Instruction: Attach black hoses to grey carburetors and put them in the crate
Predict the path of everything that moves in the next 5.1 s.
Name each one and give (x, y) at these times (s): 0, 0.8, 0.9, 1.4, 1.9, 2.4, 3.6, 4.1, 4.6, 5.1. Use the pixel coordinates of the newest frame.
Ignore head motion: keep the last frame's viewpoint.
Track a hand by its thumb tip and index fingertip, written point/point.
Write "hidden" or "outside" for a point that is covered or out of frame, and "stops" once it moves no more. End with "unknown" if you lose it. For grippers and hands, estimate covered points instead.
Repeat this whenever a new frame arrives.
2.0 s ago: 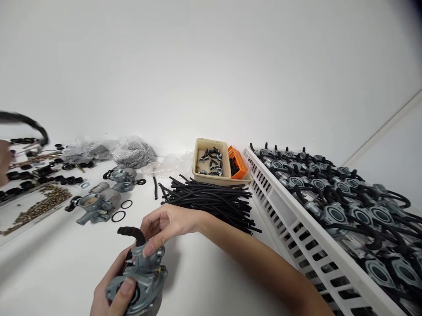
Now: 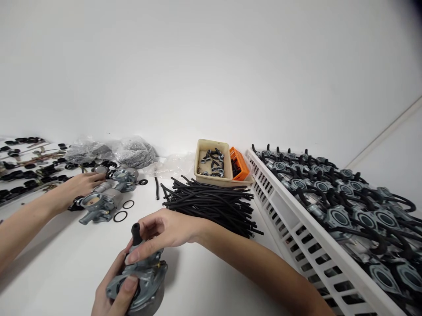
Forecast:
grey carburetor: (142, 281) (143, 280) (142, 282) (140, 277) (146, 272) (146, 273) (119, 277) (110, 278) (112, 278) (114, 280)
black rubber hose: hidden hidden hidden hidden hidden hidden hidden (191, 164) (211, 158) (155, 194)
left hand: (134, 266)/(135, 242) (135, 265)/(134, 241) (136, 267)/(134, 242) (137, 262)/(130, 243) (156, 259)/(142, 243) (152, 260)/(140, 241) (93, 260)/(116, 244) (93, 268)/(111, 245) (99, 267)/(113, 243) (100, 263)/(114, 244)
right hand: (129, 266)/(132, 250) (134, 249)/(129, 250) (133, 250)/(128, 251) (125, 254)/(124, 248) (146, 239)/(146, 234) (148, 237)/(140, 234) (125, 234)/(130, 205) (191, 165)/(190, 166) (234, 133)/(224, 127) (147, 218)/(146, 216)

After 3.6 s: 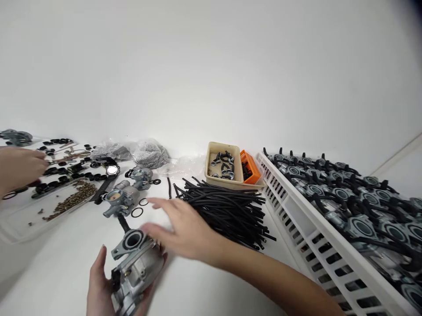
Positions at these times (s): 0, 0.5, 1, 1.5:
black rubber hose: hidden (203, 165) (225, 159) (170, 192)
right hand: (145, 227)/(148, 201) (203, 167)/(202, 167) (249, 136)/(238, 130) (163, 215)/(161, 213)

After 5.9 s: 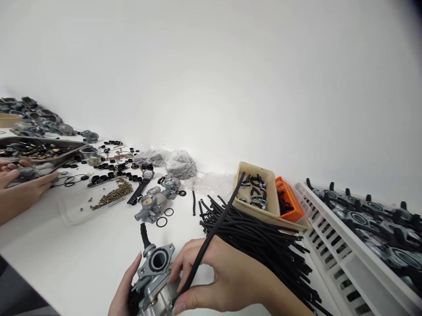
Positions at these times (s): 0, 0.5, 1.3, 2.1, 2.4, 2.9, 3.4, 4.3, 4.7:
black rubber hose: (211, 235) (229, 234) (217, 230) (242, 250) (257, 258) (230, 246) (231, 244) (250, 243) (259, 245)
right hand: outside/(182, 301) outside/(187, 297) outside/(201, 294) outside/(199, 307) outside/(204, 301) outside/(199, 291) outside/(196, 293) (185, 281)/(210, 282) (185, 286)/(204, 291)

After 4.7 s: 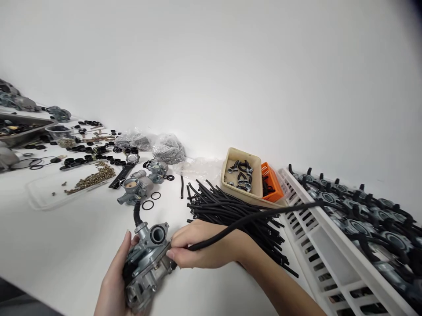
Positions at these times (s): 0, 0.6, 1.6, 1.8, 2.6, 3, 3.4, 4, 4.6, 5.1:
grey carburetor: (148, 264) (147, 266) (145, 266) (145, 265) (143, 263) (143, 262) (143, 263) (140, 264) (140, 263) (136, 264)
black rubber hose: (242, 221) (247, 221) (227, 216) (239, 220) (246, 225) (237, 216) (221, 219) (266, 268) (261, 265) (198, 310)
left hand: (141, 235)/(150, 230) (138, 236)/(149, 233) (136, 236)/(148, 230) (135, 237)/(147, 231) (127, 238)/(138, 232) (128, 239)/(138, 234) (126, 239)/(138, 233) (122, 239)/(133, 238) (115, 242)/(131, 239) (110, 246)/(126, 243)
right hand: (170, 261)/(188, 263) (172, 267)/(189, 269) (171, 258)/(194, 269) (170, 263)/(193, 273) (168, 255)/(188, 263) (175, 251)/(193, 263) (167, 261)/(186, 272) (161, 260)/(178, 268) (162, 255)/(177, 263) (154, 266)/(167, 272)

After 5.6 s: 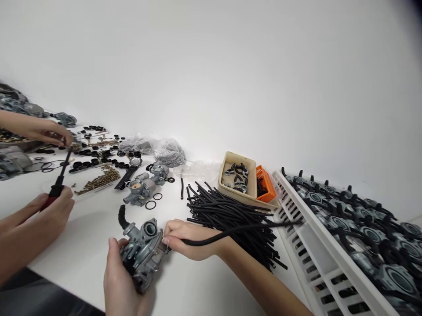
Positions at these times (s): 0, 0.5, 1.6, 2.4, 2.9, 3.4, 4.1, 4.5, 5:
grey carburetor: (143, 254) (142, 251) (145, 254) (143, 254) (143, 253) (144, 254) (150, 264) (150, 265) (150, 267)
black rubber hose: (231, 232) (204, 275) (218, 266) (219, 269) (207, 276) (210, 199) (177, 223) (174, 233) (168, 250)
left hand: (119, 238)/(131, 240) (120, 238)/(131, 240) (121, 235)/(133, 241) (116, 245)/(130, 240) (118, 240)/(132, 239) (121, 237)/(131, 240) (141, 239)/(149, 231) (144, 241)/(148, 232) (145, 241)/(150, 231)
right hand: (164, 243)/(174, 254) (163, 247)/(173, 254) (167, 244)/(181, 260) (166, 239)/(182, 251) (165, 242)/(177, 258) (189, 233)/(188, 220) (170, 235)/(171, 227) (172, 242)/(170, 231) (166, 255)/(171, 225)

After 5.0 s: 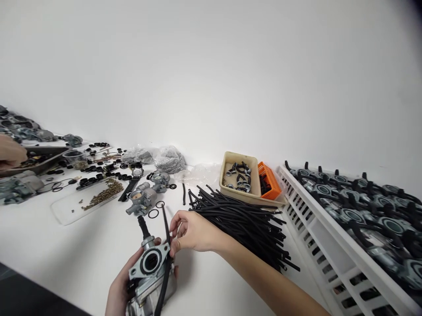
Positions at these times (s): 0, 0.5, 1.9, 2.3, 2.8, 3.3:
grey carburetor: (152, 278) (153, 282) (144, 267) stops
black rubber hose: (168, 259) (168, 261) (161, 274) (151, 266) (155, 262) (169, 254)
left hand: (145, 252)/(151, 240) (148, 253)/(150, 241) (140, 249)/(133, 251) (133, 249)/(131, 255) (131, 249)/(129, 256) (128, 248)/(136, 244)
right hand: (165, 264)/(171, 233) (165, 265)/(160, 244) (153, 292)/(160, 278) (173, 276)/(159, 270) (169, 268)/(157, 269) (155, 267)/(154, 242)

